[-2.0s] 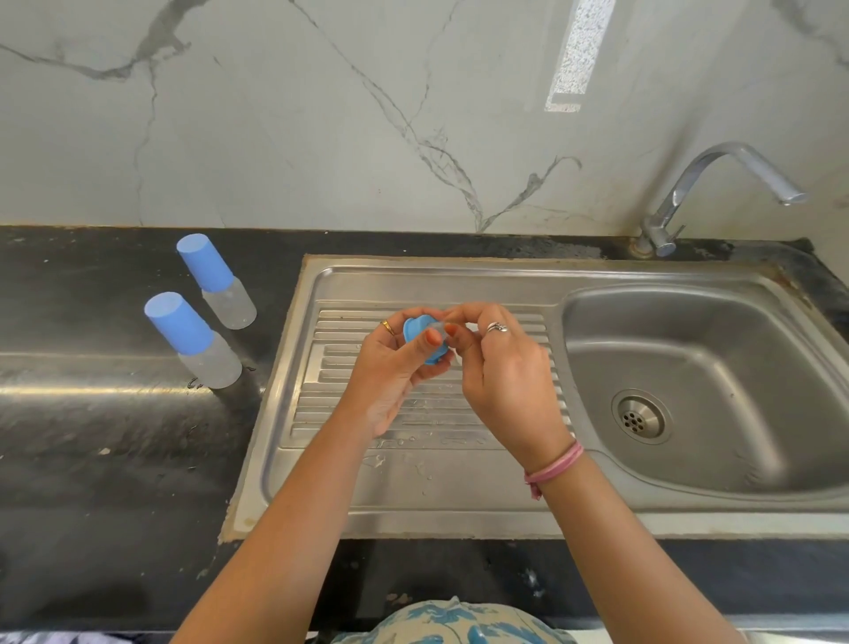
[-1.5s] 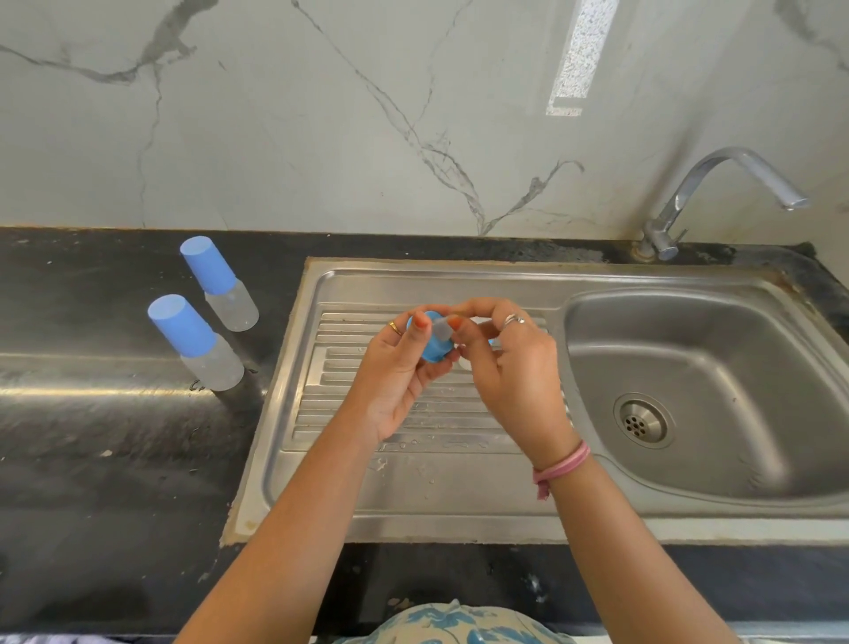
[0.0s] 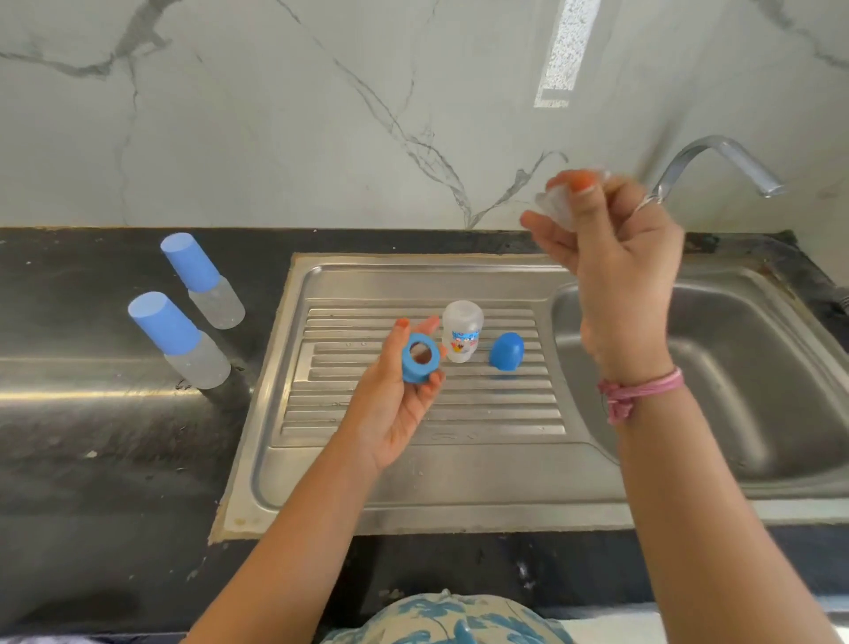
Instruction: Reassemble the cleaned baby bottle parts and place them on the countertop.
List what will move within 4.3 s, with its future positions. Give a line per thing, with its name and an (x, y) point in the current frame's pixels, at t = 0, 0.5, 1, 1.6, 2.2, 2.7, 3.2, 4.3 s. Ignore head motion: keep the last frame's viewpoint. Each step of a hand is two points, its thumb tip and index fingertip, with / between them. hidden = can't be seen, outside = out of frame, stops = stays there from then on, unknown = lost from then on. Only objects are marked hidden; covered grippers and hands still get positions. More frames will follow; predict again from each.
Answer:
light blue screw ring: (421, 357) (415, 317) (431, 320) (445, 339) (447, 344) (445, 344) (432, 310) (435, 337)
clear silicone nipple: (562, 202) (468, 302) (426, 308) (449, 324) (458, 329) (459, 330) (452, 305) (442, 312)
left hand: (409, 325)/(442, 326) (399, 296)/(421, 306) (448, 326)/(432, 305) (480, 352)/(454, 309) (481, 363)/(465, 320) (473, 371)/(466, 321) (438, 315)/(449, 323) (427, 313)/(446, 323)
right hand: (576, 180)/(555, 188) (472, 308)/(460, 288) (437, 338)/(462, 303) (458, 330)/(458, 289) (463, 331)/(454, 322) (469, 317)/(465, 314) (450, 308)/(458, 296) (447, 338)/(440, 315)

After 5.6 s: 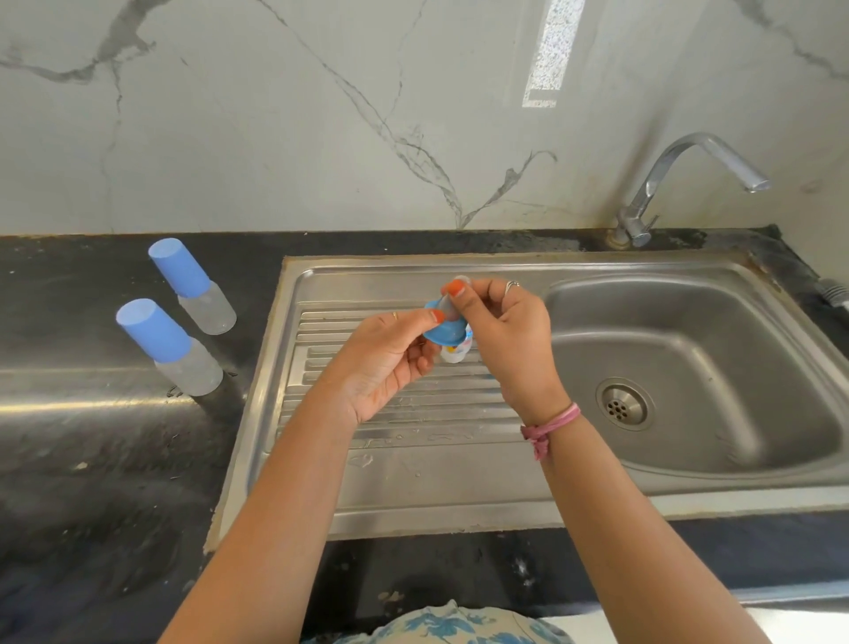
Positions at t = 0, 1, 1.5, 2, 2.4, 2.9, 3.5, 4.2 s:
light blue screw ring: (446, 324) (428, 304) (425, 312) (426, 324) (419, 355) (432, 345) (446, 334) (434, 340)
clear silicone nipple: (454, 300) (455, 298) (452, 298) (446, 308) (437, 333) (446, 327) (463, 311) (452, 322)
left hand: (442, 316)/(448, 323) (459, 316)/(460, 302) (447, 318)/(451, 308) (436, 324)/(447, 319) (430, 326)/(439, 338) (439, 343)/(439, 344) (448, 325)/(455, 324) (423, 308)/(449, 319)
right hand: (454, 283)/(444, 298) (445, 301)/(444, 288) (446, 291)/(442, 294) (441, 294)/(435, 303) (439, 344)/(423, 306) (439, 339)/(432, 322) (459, 303)/(447, 303) (452, 338)/(444, 318)

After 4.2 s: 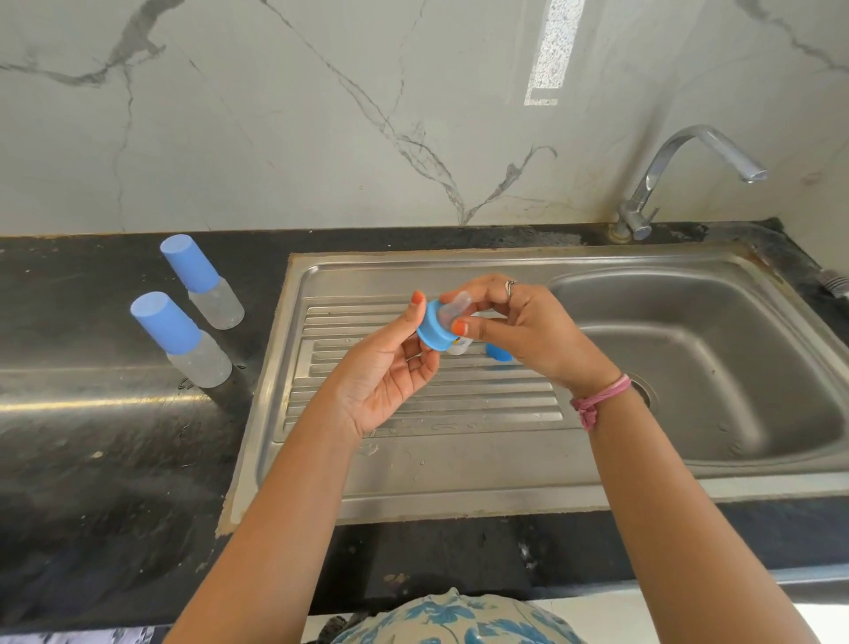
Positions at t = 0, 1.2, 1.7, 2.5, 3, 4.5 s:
light blue screw ring: (436, 327) (441, 321) (444, 327) (436, 327) (436, 331) (460, 314)
clear silicone nipple: (454, 309) (461, 307) (459, 306) (456, 317) (455, 321) (470, 296)
left hand: (425, 295)/(451, 306) (433, 318)/(449, 313) (432, 313)/(451, 314) (440, 316)/(456, 316) (426, 313)/(446, 327) (445, 302)/(463, 310)

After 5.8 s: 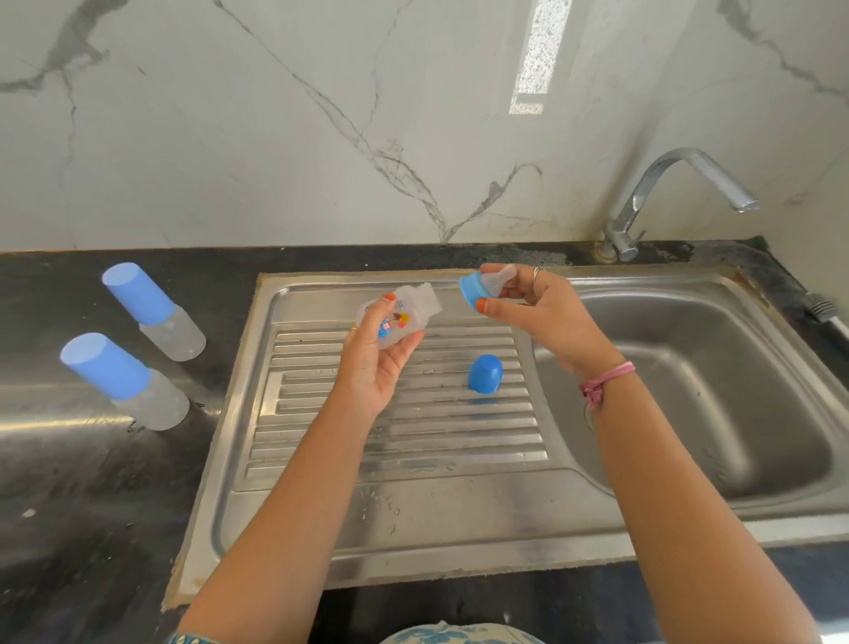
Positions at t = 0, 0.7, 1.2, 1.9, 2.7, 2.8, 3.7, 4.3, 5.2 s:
light blue screw ring: (475, 289) (457, 298) (463, 303) (461, 312) (471, 329) (475, 338) (463, 333) (416, 351) (434, 359)
clear silicone nipple: (497, 279) (482, 287) (490, 292) (489, 300) (490, 305) (494, 314) (475, 316) (431, 333) hidden
small clear baby bottle with cartoon print: (399, 315) (412, 315) (418, 326) (415, 338) (442, 374) (449, 387) (439, 360) (400, 369) (413, 371)
blue dome cap: (486, 374) (486, 374) (486, 374) (486, 374) (486, 374) (486, 374) (486, 373) (486, 371) (455, 353)
left hand: (398, 298)/(396, 300) (418, 295)/(423, 291) (426, 306)/(435, 302) (426, 321)/(436, 313) (457, 390)/(456, 347) (466, 413)/(480, 371) (466, 373)/(437, 340) (414, 387)/(391, 368) (435, 401)/(418, 357)
right hand: (479, 304)/(480, 272) (454, 297)/(456, 298) (448, 313)/(448, 305) (454, 315)/(449, 304) (453, 347)/(438, 308) (445, 366)/(414, 332) (420, 331)/(428, 339) (475, 378)/(480, 345) (446, 347)/(442, 323)

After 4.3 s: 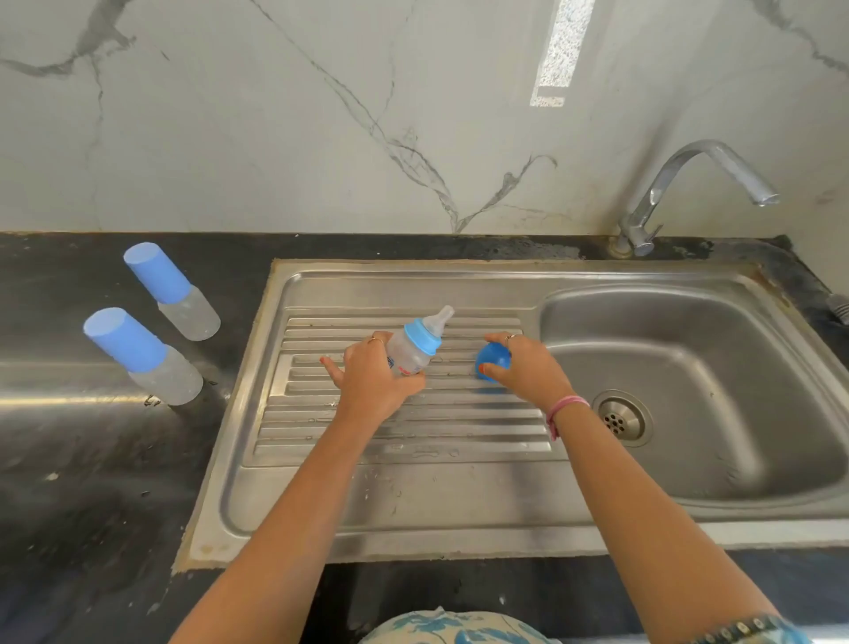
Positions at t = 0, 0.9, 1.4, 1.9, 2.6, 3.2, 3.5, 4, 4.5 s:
light blue screw ring: (422, 337) (439, 345) (437, 342) (444, 348) (460, 348) (454, 349) (458, 343) (455, 332) (462, 342)
small clear baby bottle with cartoon print: (406, 355) (418, 356) (412, 350) (419, 357) (439, 367) (436, 363) (440, 361) (436, 343) (445, 356)
blue dome cap: (492, 361) (459, 337) (459, 343) (471, 351) (483, 337) (476, 340) (481, 332) (479, 320) (485, 327)
left hand: (419, 373)/(397, 353) (438, 386)/(423, 342) (432, 374)/(413, 327) (437, 386)/(424, 331) (474, 388)/(467, 308) (462, 382)/(448, 298) (471, 378)/(457, 307) (455, 361)/(435, 303) (477, 379)/(461, 307)
right hand: (481, 368)/(487, 336) (450, 331)/(448, 308) (448, 317)/(457, 331) (447, 367)/(440, 326) (478, 341)/(464, 299) (459, 339)/(458, 326) (461, 321)/(459, 326) (457, 326)/(462, 314) (466, 357)/(468, 282)

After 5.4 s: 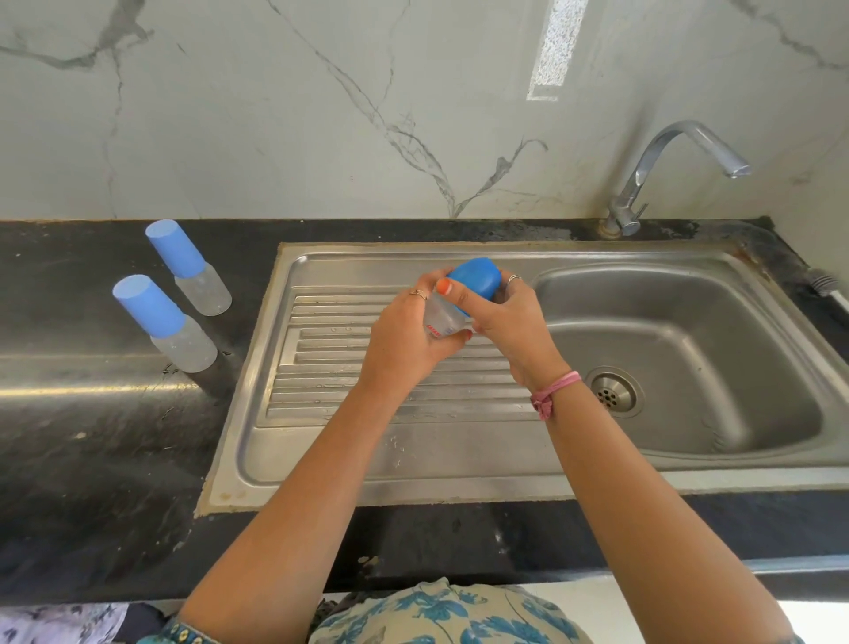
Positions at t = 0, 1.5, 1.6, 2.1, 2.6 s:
light blue screw ring: (458, 295) (225, 388) (197, 392) (148, 412) (143, 413)
small clear baby bottle with cartoon print: (443, 313) (218, 411) (195, 414) (147, 431) (142, 431)
blue dome cap: (476, 280) (230, 363) (199, 367) (146, 389) (141, 389)
left hand: (475, 328)/(452, 266) (245, 416)/(214, 364) (216, 416)/(185, 373) (171, 429)/(141, 397) (168, 428)/(138, 395)
right hand: (442, 283)/(455, 279) (202, 418)/(228, 361) (176, 424)/(209, 361) (120, 435)/(155, 387) (112, 436)/(145, 389)

